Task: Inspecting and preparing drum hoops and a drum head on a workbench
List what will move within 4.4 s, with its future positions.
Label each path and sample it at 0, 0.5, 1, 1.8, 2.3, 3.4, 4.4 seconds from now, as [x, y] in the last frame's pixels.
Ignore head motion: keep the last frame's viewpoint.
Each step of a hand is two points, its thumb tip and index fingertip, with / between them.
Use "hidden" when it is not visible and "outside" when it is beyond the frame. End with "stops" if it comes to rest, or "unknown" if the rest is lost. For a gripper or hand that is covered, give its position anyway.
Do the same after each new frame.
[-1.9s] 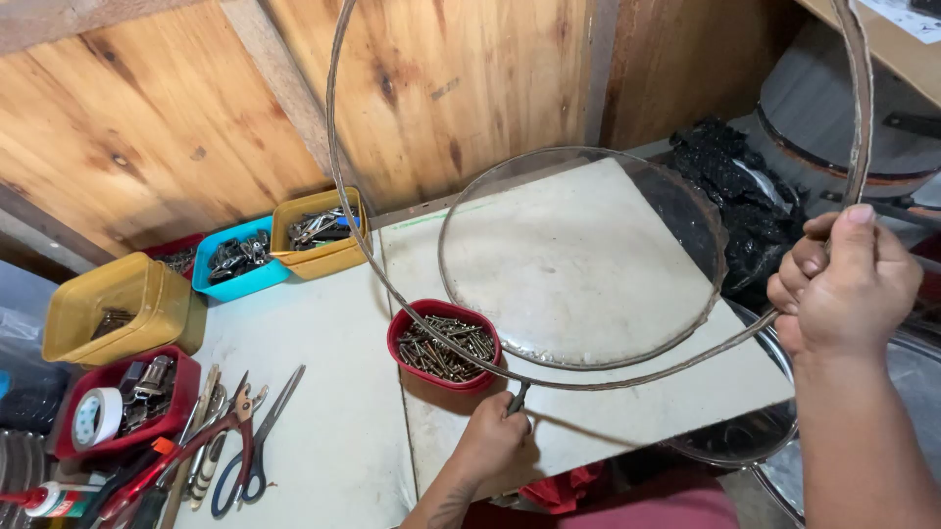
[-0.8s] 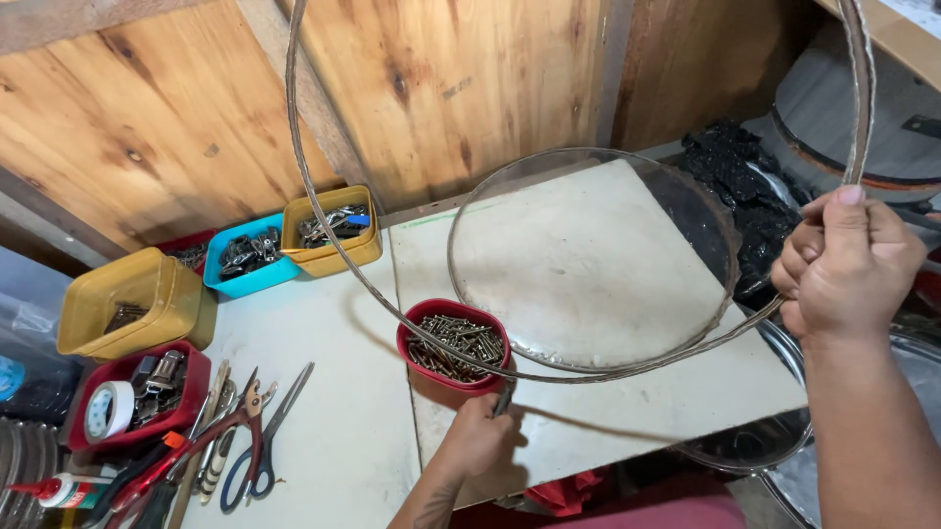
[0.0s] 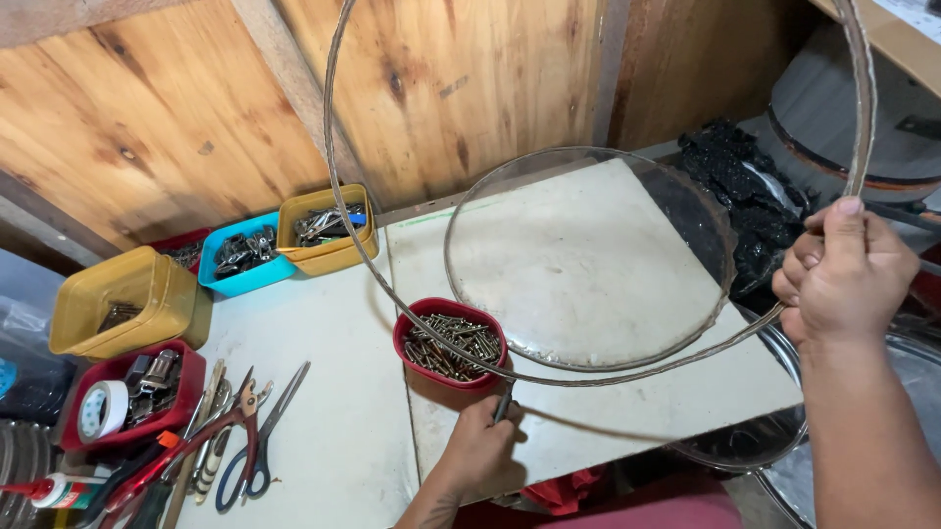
small dark pliers: [504, 403] [511, 395] [511, 403] [519, 401] [517, 405] [514, 398] [522, 395]
left hand: [513, 449]/[519, 425] [514, 415]/[515, 424] [514, 425]/[521, 428] [526, 437]/[535, 426] [519, 431]/[526, 430] [518, 420]/[523, 421] [530, 414]/[532, 422]
right hand: [849, 196]/[815, 231] [855, 203]/[818, 235] [855, 200]/[816, 237] [850, 201]/[818, 236] [851, 212]/[817, 240] [840, 217]/[802, 246] [843, 221]/[805, 253]

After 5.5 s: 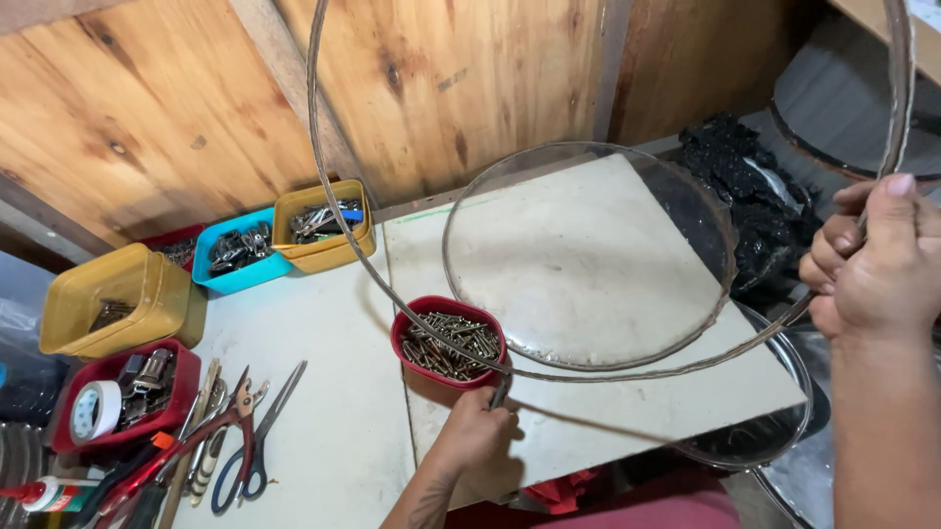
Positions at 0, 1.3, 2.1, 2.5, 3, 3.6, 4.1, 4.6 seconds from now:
left hand: [505, 417]/[514, 417] [521, 433]/[525, 422] [514, 421]/[525, 420] [504, 414]/[509, 416] [508, 410]/[510, 418] [513, 453]/[518, 432] [522, 410]/[527, 421] [519, 424]/[529, 424]
right hand: [898, 178]/[844, 204] [908, 185]/[854, 213] [900, 186]/[850, 215] [876, 202]/[829, 228] [878, 202]/[829, 230] [881, 205]/[832, 231] [884, 207]/[831, 234] [877, 204]/[828, 231]

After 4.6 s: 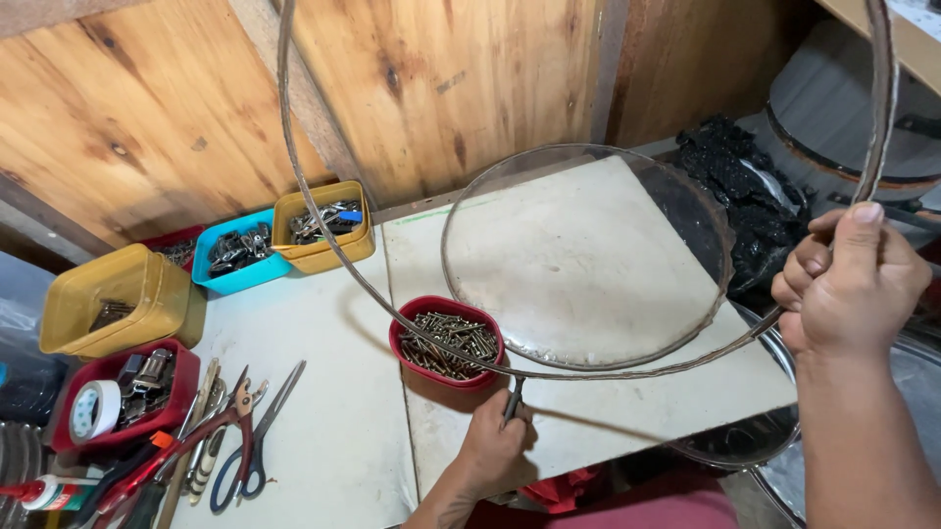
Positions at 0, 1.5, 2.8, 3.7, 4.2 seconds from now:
right hand: [869, 204]/[821, 231] [880, 218]/[827, 246] [888, 209]/[838, 235] [894, 214]/[843, 238] [890, 223]/[838, 243]

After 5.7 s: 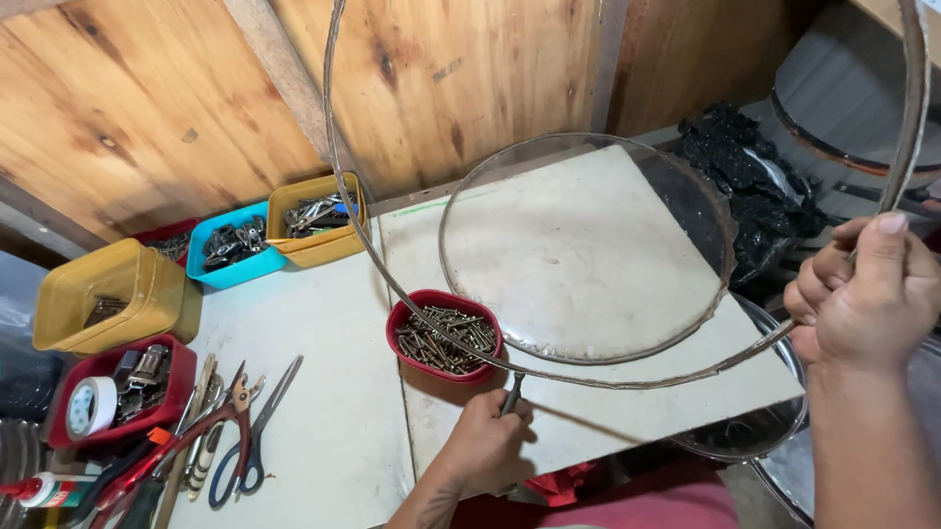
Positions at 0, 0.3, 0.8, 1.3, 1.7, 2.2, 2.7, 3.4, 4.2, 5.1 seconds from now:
small dark pliers: [512, 395] [516, 392] [520, 395] [522, 394] [526, 391] [527, 399] [490, 382] [498, 379] [505, 387] [509, 390]
left hand: [524, 460]/[525, 434] [519, 417]/[526, 421] [521, 421]/[533, 421] [530, 425]/[536, 424] [536, 412]/[530, 422] [530, 424]/[541, 416] [496, 402]/[505, 404] [504, 399]/[510, 414] [511, 409]/[521, 412] [516, 410]/[521, 414]
right hand: [896, 214]/[843, 244] [900, 222]/[847, 249] [903, 225]/[849, 247] [913, 232]/[851, 253] [912, 237]/[850, 263] [899, 221]/[837, 252] [906, 166]/[843, 192] [907, 189]/[850, 208] [912, 190]/[853, 215] [911, 191]/[852, 219]

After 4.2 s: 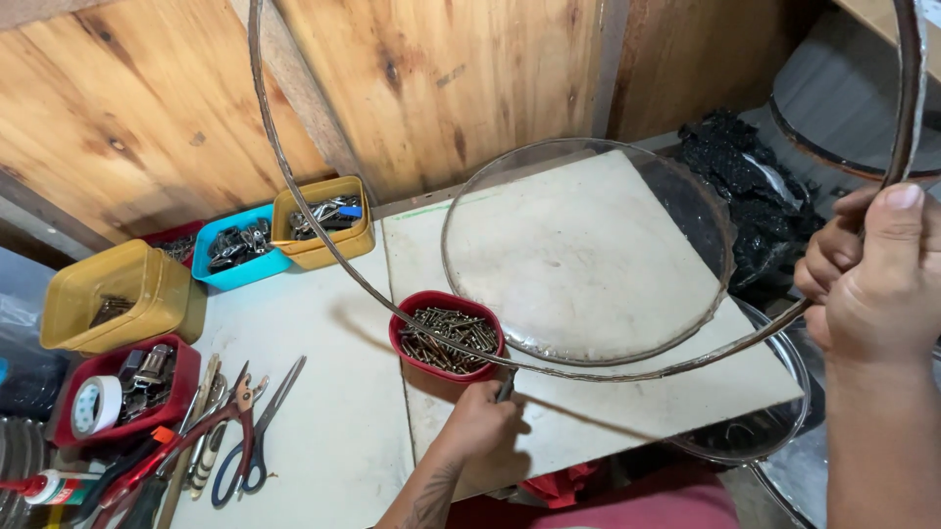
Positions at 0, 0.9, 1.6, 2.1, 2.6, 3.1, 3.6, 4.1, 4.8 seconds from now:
left hand: [512, 409]/[522, 412] [517, 409]/[522, 414] [517, 413]/[534, 413] [531, 445]/[527, 427] [518, 407]/[526, 410] [507, 407]/[509, 410] [508, 411]/[515, 412] [505, 407]/[511, 414] [509, 421]/[519, 421]
right hand: [903, 190]/[846, 215] [902, 191]/[846, 218] [906, 198]/[850, 224] [908, 196]/[851, 224] [908, 202]/[851, 226] [905, 202]/[850, 224] [904, 202]/[848, 228] [865, 213]/[818, 236] [863, 207]/[816, 233]

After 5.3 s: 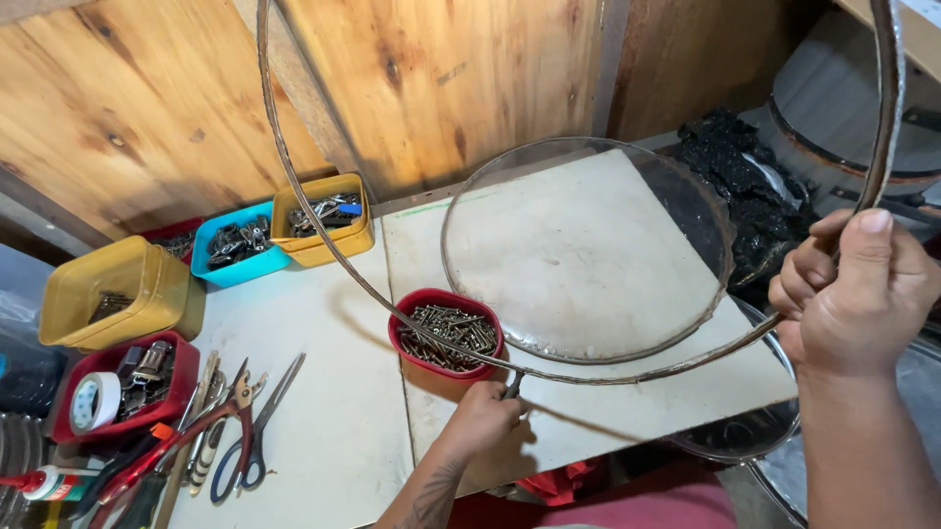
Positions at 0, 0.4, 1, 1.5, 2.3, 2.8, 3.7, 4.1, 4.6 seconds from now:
left hand: [525, 405]/[528, 419] [526, 446]/[523, 425] [521, 414]/[540, 417] [525, 414]/[515, 424] [530, 411]/[522, 421] [525, 422]/[540, 417] [532, 416]/[529, 420] stops

